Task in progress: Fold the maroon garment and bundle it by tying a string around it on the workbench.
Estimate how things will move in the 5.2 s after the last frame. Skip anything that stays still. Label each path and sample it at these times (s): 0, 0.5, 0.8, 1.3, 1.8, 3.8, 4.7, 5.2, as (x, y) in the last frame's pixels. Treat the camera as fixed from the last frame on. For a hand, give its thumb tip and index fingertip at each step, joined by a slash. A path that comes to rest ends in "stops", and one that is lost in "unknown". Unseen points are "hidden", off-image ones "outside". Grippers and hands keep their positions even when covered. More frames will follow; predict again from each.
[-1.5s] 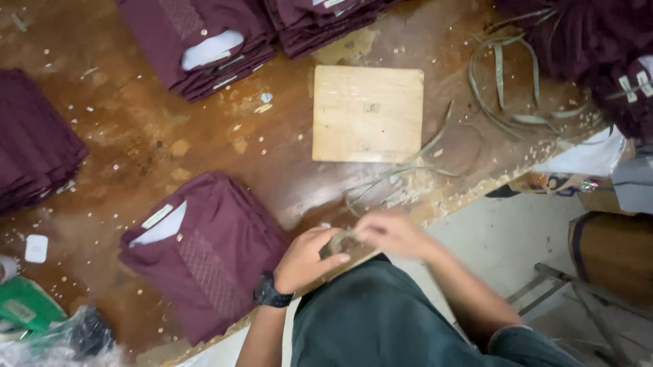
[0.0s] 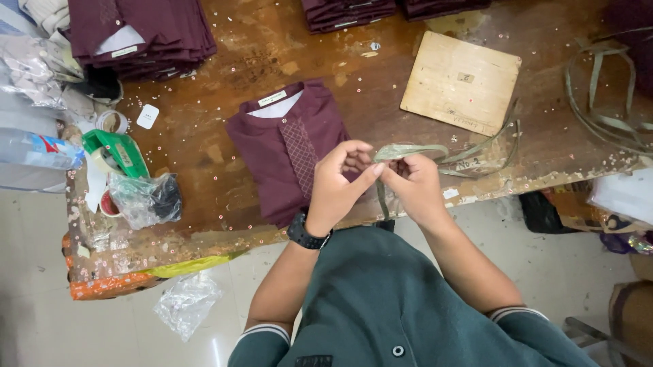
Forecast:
olive fabric string: (418, 152) (414, 144) (402, 137) (414, 149) (416, 145) (462, 169) (398, 186) (419, 169)
olive fabric string: (449, 158) (447, 158) (451, 157) (449, 161) (451, 161) (263, 182) (268, 153) (250, 175)
left hand: (381, 166)/(369, 148) (374, 147)/(384, 148) (391, 156)/(382, 152) (393, 160)/(389, 158) (389, 157)/(390, 156) (88, 169)/(91, 166) (302, 195)/(291, 166) (243, 175)/(238, 178)
right hand: (377, 169)/(383, 169) (387, 161)/(386, 159) (394, 162)/(396, 158) (389, 169)/(396, 166) (403, 164)/(404, 163) (607, 109)/(595, 110) (398, 210)/(399, 193) (468, 177)/(469, 176)

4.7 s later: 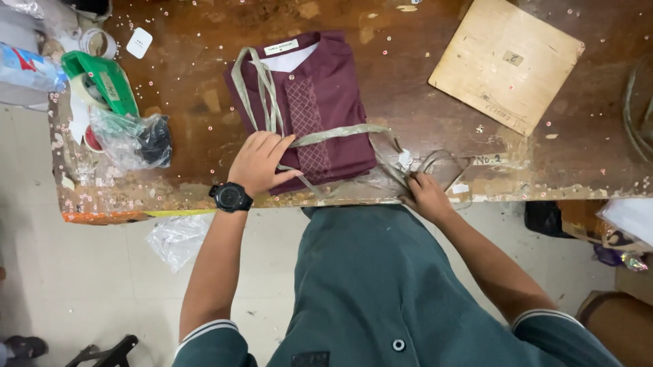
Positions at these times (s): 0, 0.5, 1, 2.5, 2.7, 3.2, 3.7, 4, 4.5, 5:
olive fabric string: (408, 175) (437, 161) (586, 145) (319, 205) (293, 217) (231, 243) (296, 216) (309, 232) (297, 237) (306, 225)
olive fabric string: (270, 112) (249, 134) (68, 39) (205, 90) stops
left hand: (301, 170)/(293, 136) (237, 139)/(231, 140) (14, 55)/outside (239, 217)/(243, 213) (159, 244)/(162, 240) (95, 282)/(96, 281) (215, 237)/(212, 221) (314, 237)/(316, 214) (262, 248)/(264, 246) (258, 291)/(249, 267)
right hand: (402, 196)/(407, 179) (486, 174)/(486, 173) (643, 154)/(636, 146) (400, 193)/(391, 187) (382, 204)/(376, 206) (340, 214)/(339, 223) (373, 208)/(376, 215) (319, 230)/(319, 236) (329, 225)/(329, 228) (349, 211)/(350, 212)

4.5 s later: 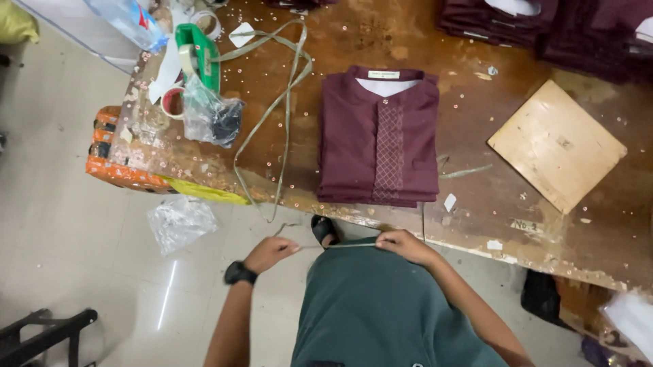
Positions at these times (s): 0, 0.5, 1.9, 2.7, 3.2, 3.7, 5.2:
olive fabric string: (339, 246) (338, 239) (449, 199) (447, 192) (442, 144) (444, 140) (509, 150)
left hand: (301, 247)/(301, 246) (266, 292)/(263, 266) (315, 176)/(313, 176) (310, 168)/(309, 167) (306, 154)/(308, 152) (306, 140)/(304, 139) (203, 101)/(204, 87)
right hand: (377, 242)/(374, 246) (392, 235)/(390, 237) (398, 214)/(397, 214) (445, 190)/(450, 183) (447, 147)/(454, 149) (446, 142)/(453, 146) unknown

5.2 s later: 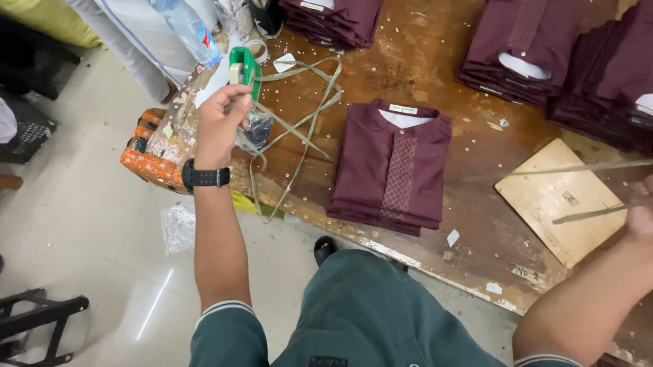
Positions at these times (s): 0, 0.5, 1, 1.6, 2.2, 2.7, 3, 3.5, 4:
olive fabric string: (500, 175) (503, 169) (521, 129) (410, 122) (351, 122) (407, 132) (427, 145) (479, 95) (460, 51)
left hand: (248, 99)/(252, 89) (257, 105)/(251, 91) (306, 96)/(316, 83) (384, 98)/(385, 108) (401, 115)/(403, 111) (400, 116)/(402, 113) (415, 120)/(417, 125) (464, 95)/(464, 101) (443, 78)/(441, 79)

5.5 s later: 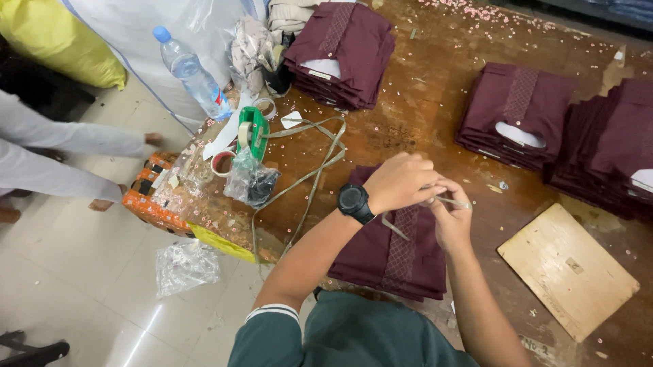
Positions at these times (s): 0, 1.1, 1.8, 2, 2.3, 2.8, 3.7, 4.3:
olive fabric string: (434, 199) (400, 216) (396, 218) (399, 214) (400, 214) (403, 216) (403, 221) (396, 231)
left hand: (441, 190)/(424, 189) (327, 176)/(323, 188) (363, 219)/(365, 214) (363, 199)/(363, 200) (366, 209)/(365, 204) (359, 209)/(356, 209) (370, 211)/(369, 214) (337, 216)/(336, 219)
right hand: (428, 197)/(438, 181) (480, 244)/(476, 247) (426, 246)/(425, 227) (428, 236)/(436, 213) (440, 230)/(436, 222) (453, 242)/(455, 240) (449, 236)/(448, 242) (462, 255)/(461, 257)

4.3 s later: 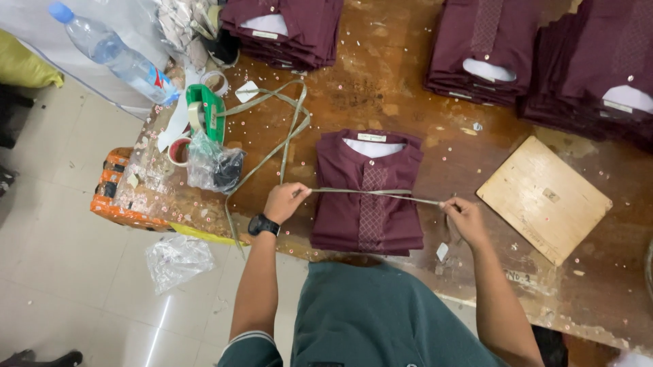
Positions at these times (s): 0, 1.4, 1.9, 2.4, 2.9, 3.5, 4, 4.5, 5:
stack of folded maroon shirts: (368, 193) (368, 193) (368, 193) (368, 193) (368, 193) (370, 205) (371, 222) (362, 214) (361, 210)
olive fabric string: (372, 193) (370, 189) (372, 189) (369, 196) (364, 196) (372, 207) (372, 222) (367, 227) (363, 209)
left hand: (310, 189)/(309, 191) (329, 188)/(330, 190) (316, 184)/(312, 186) (287, 198)/(284, 199) (361, 282)/(360, 291) (325, 243)/(327, 247) (308, 228)/(307, 226) (301, 225)/(305, 215) (357, 276)/(360, 268)
right hand: (442, 205)/(441, 208) (411, 201)/(407, 200) (441, 197)/(437, 200) (464, 205)/(459, 205) (370, 107)/(377, 107) (398, 161)/(396, 160) (416, 208)/(418, 206) (415, 206)/(409, 209) (397, 159)/(395, 158)

